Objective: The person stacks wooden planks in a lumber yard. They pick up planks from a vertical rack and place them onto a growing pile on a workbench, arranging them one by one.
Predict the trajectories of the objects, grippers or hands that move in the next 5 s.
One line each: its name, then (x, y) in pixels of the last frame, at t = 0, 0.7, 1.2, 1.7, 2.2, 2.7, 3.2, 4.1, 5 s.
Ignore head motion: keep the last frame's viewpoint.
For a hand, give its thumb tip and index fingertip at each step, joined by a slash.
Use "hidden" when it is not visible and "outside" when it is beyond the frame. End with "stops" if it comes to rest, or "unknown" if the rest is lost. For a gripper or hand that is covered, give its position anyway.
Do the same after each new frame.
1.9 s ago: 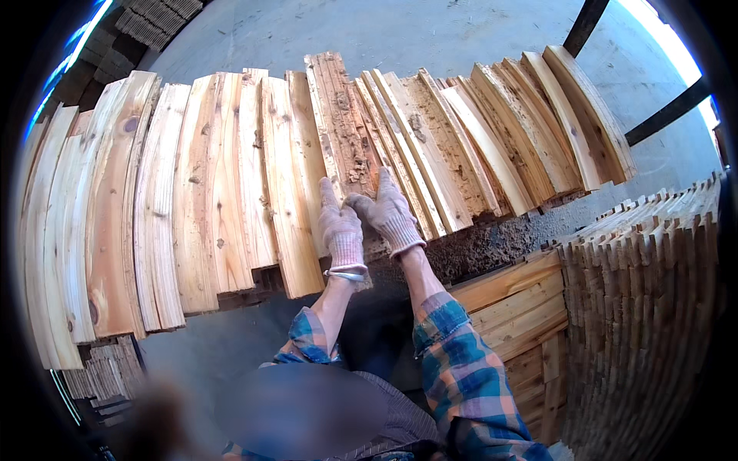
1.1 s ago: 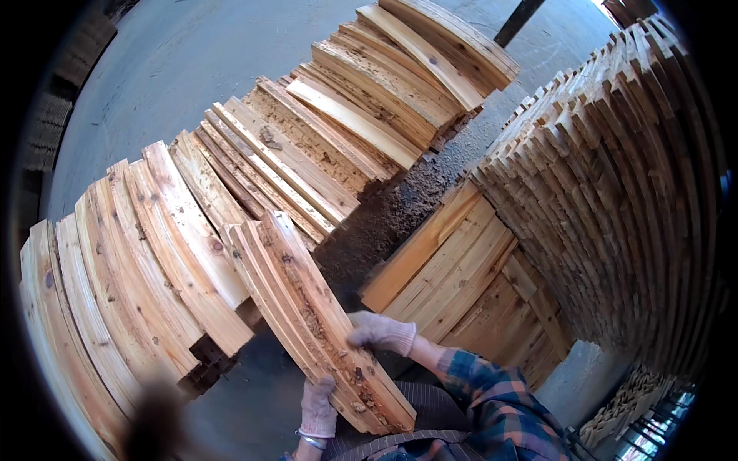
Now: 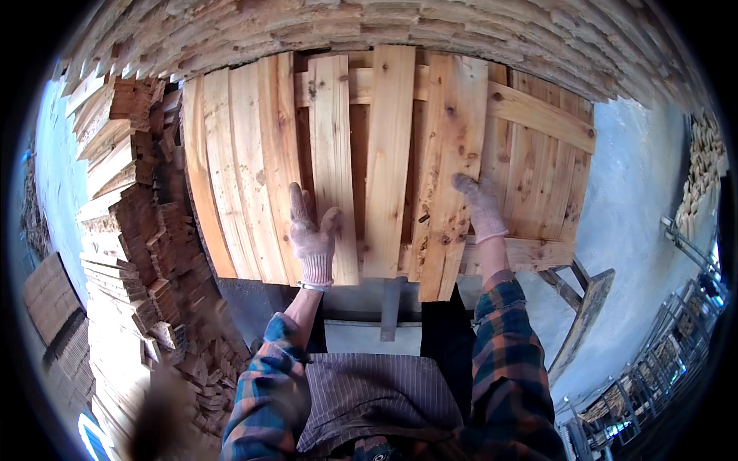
bundle of rough wooden planks: (392, 173) (348, 157) (356, 165) (386, 162) (368, 155) stops
bundle of wooden planks: (102, 273) (102, 273) (102, 273) (102, 273) (102, 273) (106, 263) (119, 272) (246, 264) (495, 190)
left hand: (335, 211)/(304, 188) (308, 214)/(279, 186) (311, 216)/(284, 190) (322, 215)/(289, 184) (136, 294)/(126, 298) (142, 265)/(133, 285) (161, 308)/(174, 305) (238, 323)/(245, 299) (468, 218)/(464, 211)
right hand: (462, 178)/(454, 178) (379, 196)/(411, 155) (411, 183)/(437, 142) (471, 171)/(487, 144) (159, 235)/(146, 197) (133, 254)/(131, 223) (134, 274)/(141, 259) (253, 290)/(255, 272) (557, 222)/(555, 210)

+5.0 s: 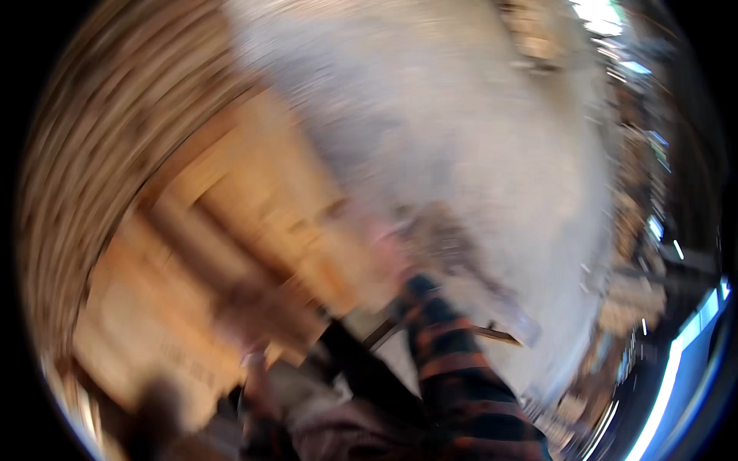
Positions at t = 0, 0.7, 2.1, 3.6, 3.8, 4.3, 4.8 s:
bundle of wooden planks: (259, 248) (283, 227) (268, 223) stops
pair of narrow wooden planks: hidden hidden (304, 146) (324, 322) (333, 341) (254, 411) (240, 407)
left hand: (245, 298)/(241, 294) (256, 271)/(231, 263) (187, 300)/(160, 304) (212, 388)/(207, 377) (221, 392)/(210, 376) (217, 415)/(220, 408) (211, 428)/(220, 411)
right hand: (337, 220)/(335, 204) (360, 194)/(358, 184) (324, 197)/(324, 177) (321, 326)/(326, 319) (321, 347)/(328, 336) (232, 412)/(207, 390) (246, 427)/(217, 406)

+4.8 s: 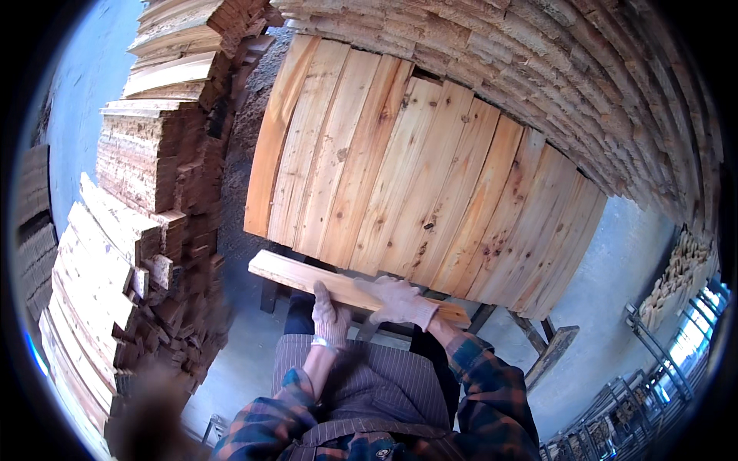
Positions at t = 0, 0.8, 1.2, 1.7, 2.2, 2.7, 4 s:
pair of narrow wooden planks: (352, 290) (379, 100) (382, 86) (384, 92) stops
left hand: (316, 283)/(334, 277) (300, 235)/(318, 245) (265, 214)/(239, 205) (255, 281)/(226, 266) (163, 148)/(137, 154) (154, 119)/(134, 127) (158, 122)/(135, 128)
right hand: (376, 319)/(363, 279) (402, 137)/(388, 97) (401, 113)/(385, 82) (337, 236)/(328, 184) (217, 111)/(214, 64) outside outside

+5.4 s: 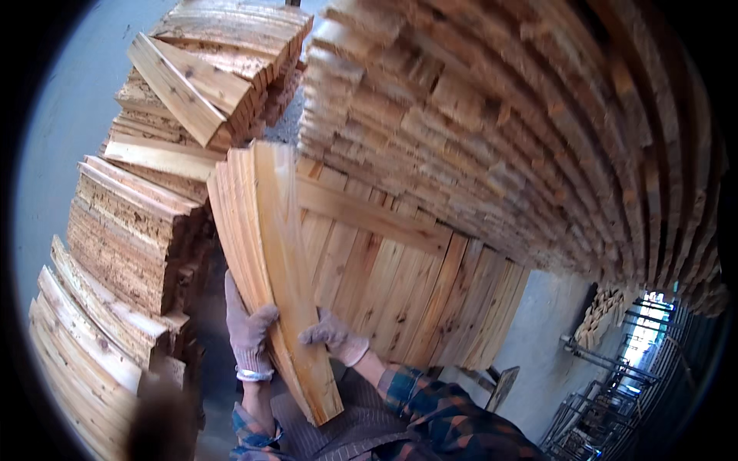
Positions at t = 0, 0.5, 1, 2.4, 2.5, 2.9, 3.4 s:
bundle of smooth wooden planks: (271, 271) (356, 266) (332, 263) (339, 334) (307, 354) (291, 381) (328, 323)
tan wooden plank: hidden hidden (484, 301) (491, 263) stops
pale wooden plank: hidden hidden hidden hidden (337, 315) (331, 332) (369, 338)
left hand: (274, 307)/(237, 268) (361, 289)/(326, 263) (346, 282)/(318, 257) (329, 344)/(324, 332) (312, 365)/(308, 355) (290, 385)/(276, 374) (324, 343)/(318, 334)
right hand: (301, 325)/(292, 305) (348, 303)/(371, 278) (482, 324)/(492, 296) (360, 372)/(368, 327) (365, 369)/(369, 330) (353, 342)/(339, 326) (328, 374)/(346, 326)

